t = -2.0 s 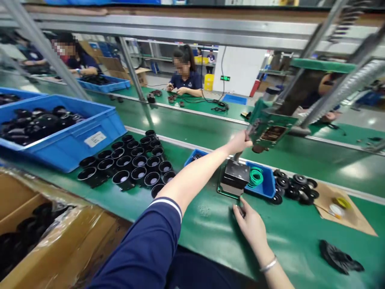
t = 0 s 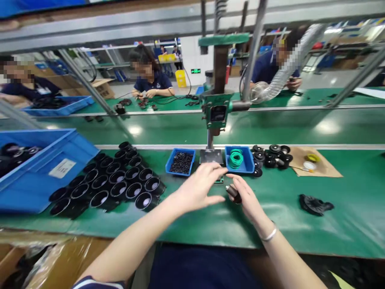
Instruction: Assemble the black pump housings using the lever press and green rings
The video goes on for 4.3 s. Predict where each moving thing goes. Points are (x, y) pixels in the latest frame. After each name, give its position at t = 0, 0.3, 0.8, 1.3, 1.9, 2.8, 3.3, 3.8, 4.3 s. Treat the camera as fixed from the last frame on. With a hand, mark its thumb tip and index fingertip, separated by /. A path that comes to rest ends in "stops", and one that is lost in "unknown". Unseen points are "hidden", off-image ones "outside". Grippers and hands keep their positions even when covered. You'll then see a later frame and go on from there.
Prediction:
black rotor with metal shaft: (235, 195) (216, 216) (201, 213) (198, 197) (204, 187) (208, 185) (195, 204) (196, 207) (195, 209)
left hand: (223, 197)/(228, 169) (214, 219)/(217, 212) (197, 216)/(201, 209) (186, 193)/(187, 195) (170, 159)/(174, 154) (191, 187)/(191, 184) (185, 199)/(186, 199) (185, 204)/(184, 204) (183, 207)/(184, 198)
right hand: (231, 181)/(223, 178) (216, 194)/(206, 194) (206, 218)/(206, 208) (201, 202)/(199, 195) (207, 191)/(210, 184) (210, 189)/(214, 183) (200, 209)/(203, 202) (203, 216)/(202, 210) (202, 219)/(203, 211)

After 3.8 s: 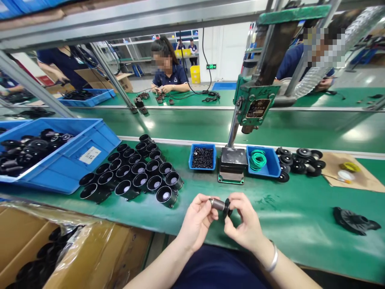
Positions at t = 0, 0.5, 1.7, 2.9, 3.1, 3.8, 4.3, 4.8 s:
black rotor with metal shaft: (223, 207) (221, 209) (234, 209) (229, 210) (226, 203) (235, 203) (233, 205) (233, 201)
black pump housing: (167, 196) (167, 196) (190, 203) (212, 210) (220, 201) (230, 205) (230, 207) (232, 203)
left hand: (212, 202)/(208, 202) (210, 205)/(210, 195) (202, 207)/(185, 185) (213, 211)/(211, 199) (233, 213)/(227, 189) (241, 210)/(235, 193) (237, 214)/(232, 198) (227, 202)/(233, 196)
right hand: (228, 216)/(230, 211) (227, 220)/(230, 212) (239, 215)/(243, 207) (233, 217)/(230, 210) (235, 204)/(228, 198) (230, 189)/(217, 176) (259, 198)/(249, 194) (242, 203)/(236, 198)

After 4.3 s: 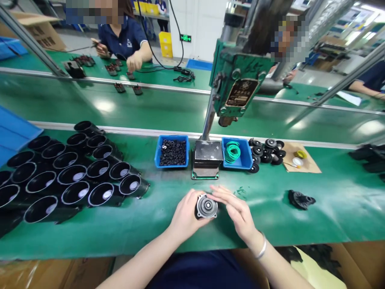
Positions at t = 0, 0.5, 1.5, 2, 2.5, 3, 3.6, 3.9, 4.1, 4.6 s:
green rubber ring: hidden hidden hidden hidden hidden hidden hidden (238, 157) (208, 209) (209, 205)
left hand: (212, 216)/(206, 199) (200, 207)/(208, 198) (213, 223)/(206, 195) (209, 214)/(206, 192) unknown
right hand: (235, 201)/(224, 195) (217, 206)/(211, 200) (240, 206)/(231, 201) (183, 231)/(170, 209) (175, 226)/(165, 209) (240, 208)/(227, 199) (231, 153)/(234, 154) (236, 161)/(235, 162) (222, 212)/(215, 210) (217, 218)/(217, 210)

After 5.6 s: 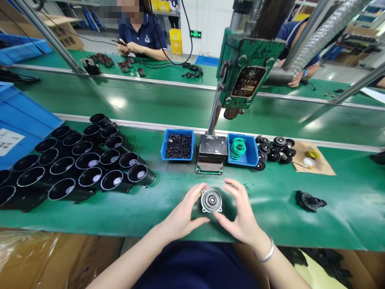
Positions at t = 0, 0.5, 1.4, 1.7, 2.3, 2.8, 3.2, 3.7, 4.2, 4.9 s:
black rotor with metal shaft: (211, 201) (283, 182) (299, 181) stops
black pump housing: (211, 203) (280, 184) (291, 183) stops
black pump housing: (140, 174) (147, 173) (191, 194) stops
black rotor with metal shaft: hidden hidden (259, 168) (267, 185) (210, 212) (204, 197) (222, 177) (221, 178) (209, 196) (210, 203)
left hand: (207, 220)/(204, 187) (156, 182)/(155, 165) (196, 199)/(189, 175) (193, 203)/(186, 178) (209, 218)/(209, 209) (204, 203)/(204, 198) (183, 151)/(186, 149) (185, 150)/(188, 148) (190, 182)/(194, 180) (201, 200)/(203, 191)
right hand: (215, 213)/(221, 191) (274, 186)/(285, 174) (257, 168)/(255, 166) (269, 182)/(263, 178) (225, 213)/(220, 201) (212, 206)/(212, 199) (226, 181)/(229, 176) (224, 181)/(228, 176) (214, 204)/(220, 198) (216, 215)/(217, 214)

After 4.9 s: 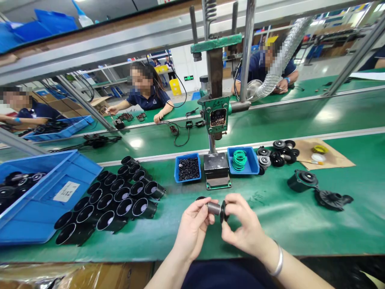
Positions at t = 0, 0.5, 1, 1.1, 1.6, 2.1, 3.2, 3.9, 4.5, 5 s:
black pump housing: (201, 202) (201, 202) (201, 202) (197, 210) (194, 206) (209, 218) (218, 212) (219, 211) (219, 208) (219, 207)
black rotor with metal shaft: (218, 210) (219, 210) (240, 203) (240, 204) (235, 207) (224, 222) (227, 213) (224, 211) (224, 209) (223, 207)
green rubber ring: hidden hidden hidden hidden hidden hidden hidden hidden (227, 175) (221, 204)
left hand: (208, 206)/(210, 200) (207, 212)/(196, 192) (202, 226)/(193, 189) (203, 220)/(191, 188) (201, 204)/(196, 202) (207, 213)/(207, 208) (232, 221)/(224, 200) (227, 220)/(219, 201) (230, 225)/(215, 196) (212, 208)/(216, 208)
right hand: (226, 221)/(225, 217) (226, 218)/(231, 210) (241, 209)/(246, 202) (241, 209)/(245, 202) (238, 211)/(241, 206) (221, 224)/(226, 217) (209, 201)/(198, 192) (250, 173)/(248, 175) (235, 180)/(233, 179) (230, 212)/(229, 207)

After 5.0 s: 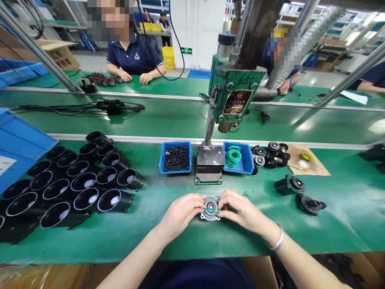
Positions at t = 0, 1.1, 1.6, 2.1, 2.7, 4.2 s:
black pump housing: (210, 210) (273, 187) (292, 191) stops
black rotor with metal shaft: (211, 206) hidden (296, 187) (296, 187) (296, 187) hidden
black rotor with metal shaft: hidden hidden (258, 160) (255, 175) (265, 187) (205, 197)
left hand: (202, 210)/(206, 210) (200, 221)/(207, 198) (198, 221)/(208, 202) (198, 224)/(211, 204) (208, 231)/(214, 207) (180, 157)/(183, 159)
right hand: (221, 216)/(219, 209) (268, 190)/(266, 179) (262, 165)/(258, 155) (251, 175)/(253, 165) (255, 185)/(256, 182) (209, 198)/(211, 192)

